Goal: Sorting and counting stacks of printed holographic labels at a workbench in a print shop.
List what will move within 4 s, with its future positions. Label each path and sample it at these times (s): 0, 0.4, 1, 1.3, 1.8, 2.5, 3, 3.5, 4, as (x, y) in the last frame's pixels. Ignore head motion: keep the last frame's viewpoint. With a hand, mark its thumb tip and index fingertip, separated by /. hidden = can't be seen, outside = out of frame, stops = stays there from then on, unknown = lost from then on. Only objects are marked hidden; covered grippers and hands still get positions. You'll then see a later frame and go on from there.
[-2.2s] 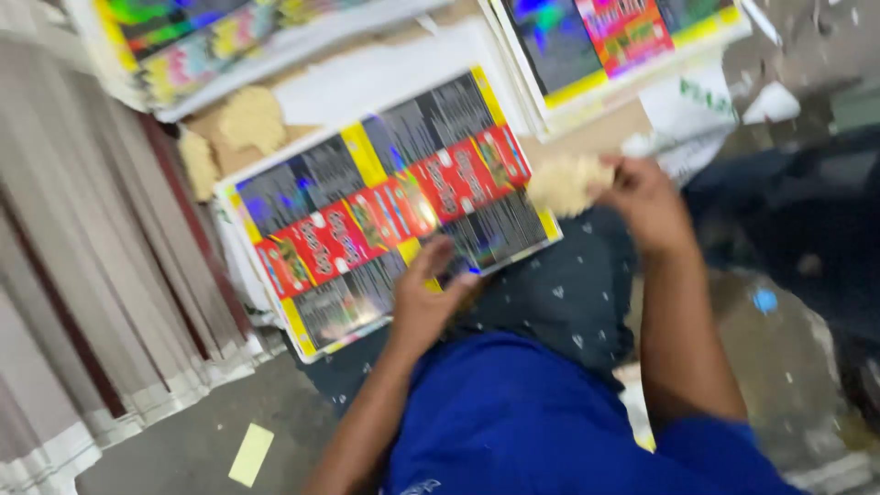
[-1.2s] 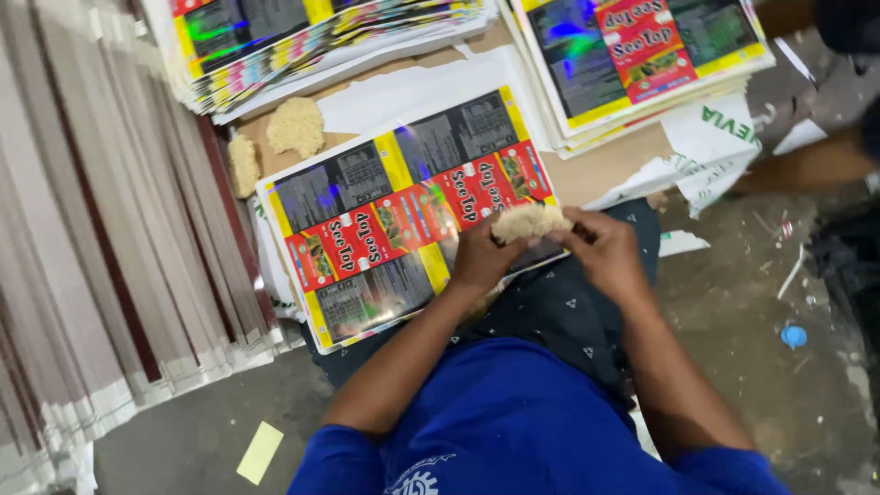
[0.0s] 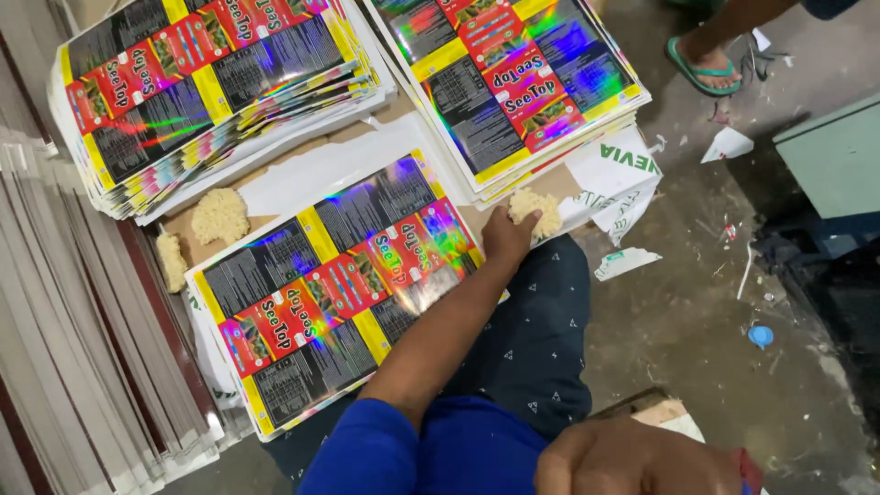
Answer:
pale round rice cracker: (220, 216) (220, 216) (220, 216) (220, 216) (220, 216) (220, 216) (229, 210) (183, 228) (168, 265)
stack of holographic SeeTop label sheets: (346, 286) (346, 286) (346, 286) (340, 292) (352, 287) (384, 266) (389, 263) (387, 264) (373, 265)
left hand: (537, 213)/(515, 216) (534, 230)/(496, 218) (310, 341)/(285, 329) (270, 391)/(243, 399) (269, 382)/(275, 391) (256, 247)/(226, 247) (256, 211)/(202, 212) (212, 223)/(141, 227) (232, 274)/(165, 272)
right hand: outside (655, 274)/(630, 265) (484, 286)/(486, 267) (464, 280)/(486, 255) (488, 269)/(501, 265) (493, 268)/(493, 259) (497, 266)/(500, 258) (495, 265)/(499, 258) (488, 262)/(491, 256)

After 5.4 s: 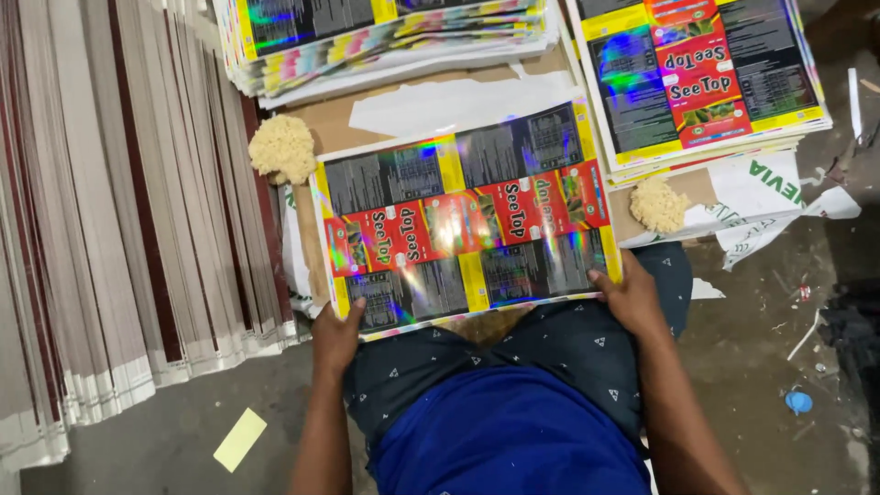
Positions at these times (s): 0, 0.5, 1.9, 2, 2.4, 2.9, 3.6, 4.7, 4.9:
stack of holographic SeeTop label sheets: (465, 220) (458, 187) (465, 184) (465, 184) (462, 199) (463, 196) stops
left hand: (363, 303)/(354, 305) (353, 262)/(347, 264) (354, 276)/(337, 281) (352, 279)/(334, 284) (376, 272)/(346, 271) (524, 164)/(511, 171) (523, 167)/(521, 174) (567, 159)/(554, 137) (564, 162)/(555, 135)
right hand: (594, 278)/(604, 256) (588, 238)/(604, 212) (604, 245)/(597, 258) (601, 248)/(597, 261) (599, 254)/(604, 271) (586, 252)/(599, 276) (578, 256)/(593, 277) (544, 301)/(547, 302) (546, 301)/(550, 302)

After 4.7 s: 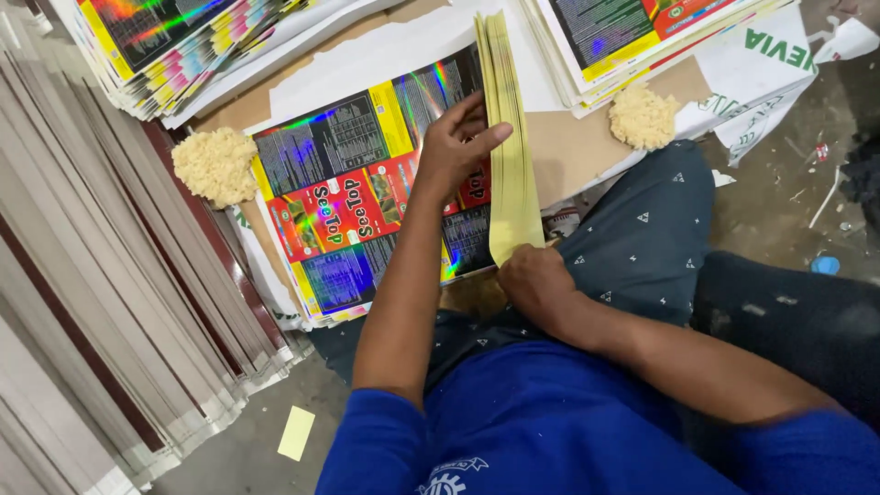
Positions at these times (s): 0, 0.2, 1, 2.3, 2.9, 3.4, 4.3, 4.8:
stack of holographic SeeTop label sheets: (408, 188) (407, 189) (395, 193) (375, 206) stops
left hand: (501, 125)/(483, 94) (498, 128)/(483, 92) (492, 132)/(472, 106) (497, 147)/(470, 112) (470, 138)/(469, 99) (502, 146)/(470, 107) (499, 150)/(468, 115) (490, 150)/(459, 106)
right hand: (518, 275)/(522, 274) (519, 275)/(524, 274) (527, 275)/(534, 277) (519, 275)/(523, 273) (523, 269)/(528, 266) (525, 268)/(529, 265) (499, 274)/(528, 276) (498, 273)/(527, 274)

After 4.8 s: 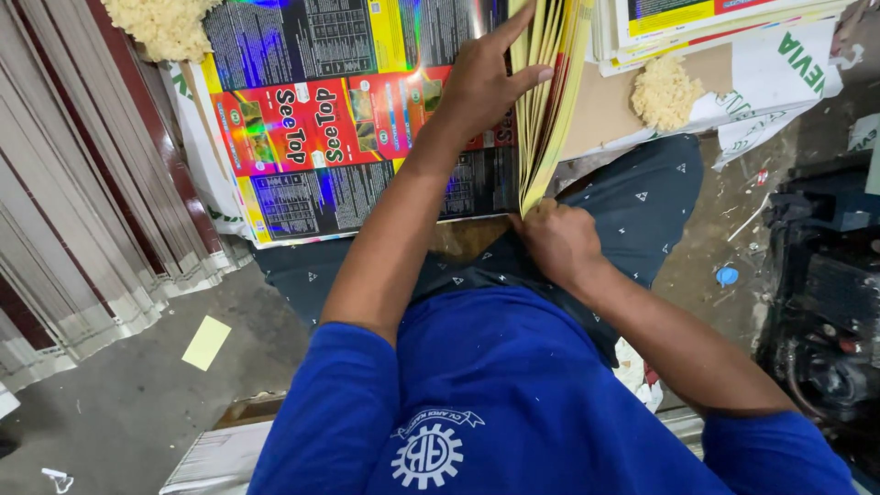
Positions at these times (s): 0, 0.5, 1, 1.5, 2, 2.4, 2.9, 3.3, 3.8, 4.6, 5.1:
left hand: (551, 74)/(529, 8) (542, 71)/outside (571, 79)/(544, 33) (569, 76)/(543, 33) (563, 75)/(543, 35) (564, 66)/(553, 35) (579, 85)/(549, 35) (577, 86)/(549, 37) (575, 86)/(548, 40) (581, 74)/(554, 42) (585, 74)/(557, 41)
right hand: (511, 220)/(541, 227) (513, 220)/(540, 226) (516, 220)/(535, 225) (514, 221)/(538, 228) (513, 221)/(541, 228) (529, 219)/(542, 223) (523, 220)/(541, 222) stops

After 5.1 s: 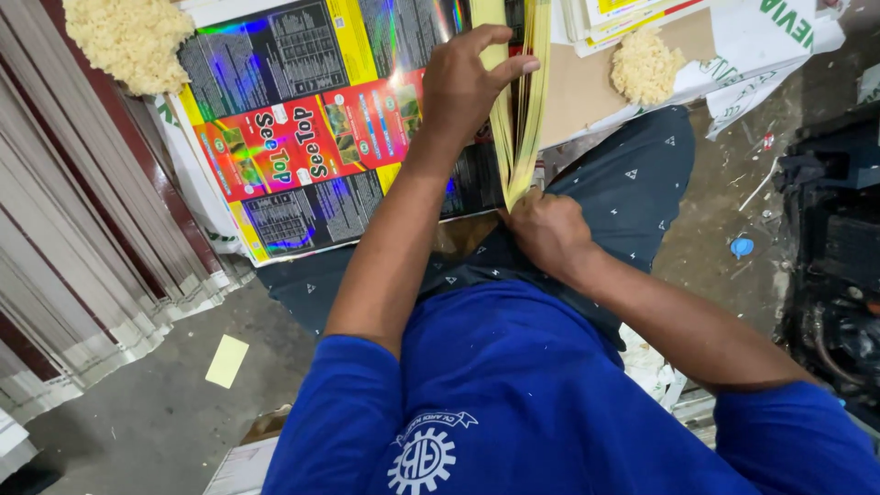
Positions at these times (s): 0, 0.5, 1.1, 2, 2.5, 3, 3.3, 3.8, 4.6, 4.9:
left hand: (536, 63)/(505, 34) (530, 65)/(503, 33) (536, 70)/(500, 49) (531, 60)/(504, 26) (534, 61)/(504, 42) (533, 56)/(505, 40) (530, 55)/(503, 38) (517, 46)/(513, 39) (538, 55)/(508, 44) (535, 56)/(508, 44)
right hand: (499, 217)/(528, 221) (502, 219)/(530, 223) (526, 222)/(529, 219) (500, 221)/(527, 222) (526, 221)/(530, 220) (508, 219)/(530, 221) (506, 218)/(530, 221) (531, 224)/(534, 221) (529, 225)/(532, 221) (510, 223)/(531, 224)

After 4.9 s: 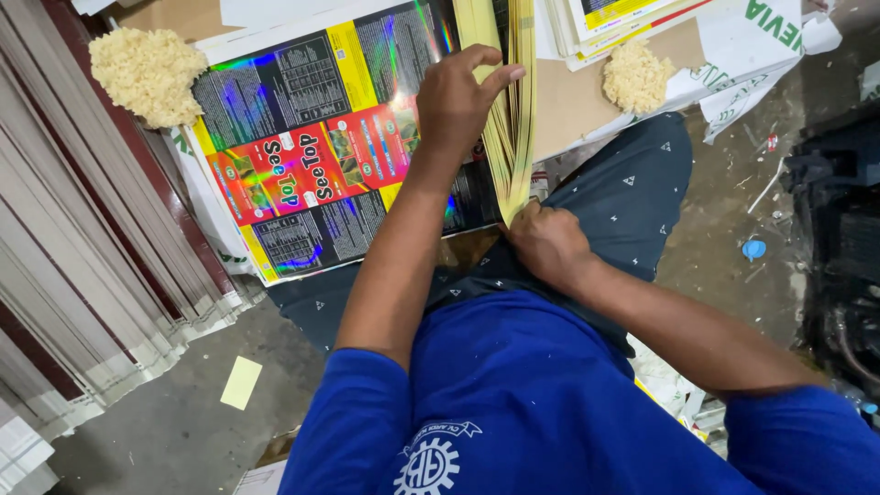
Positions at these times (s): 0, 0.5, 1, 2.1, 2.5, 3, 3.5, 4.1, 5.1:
left hand: (522, 67)/(496, 57) (498, 63)/(501, 50) (525, 64)/(499, 59) (528, 65)/(494, 63) (523, 62)/(496, 62) (518, 64)/(494, 44) (533, 63)/(496, 50) (524, 57)/(495, 47) (525, 57)/(496, 49)
right hand: (508, 230)/(529, 231) (530, 231)/(533, 231) stops

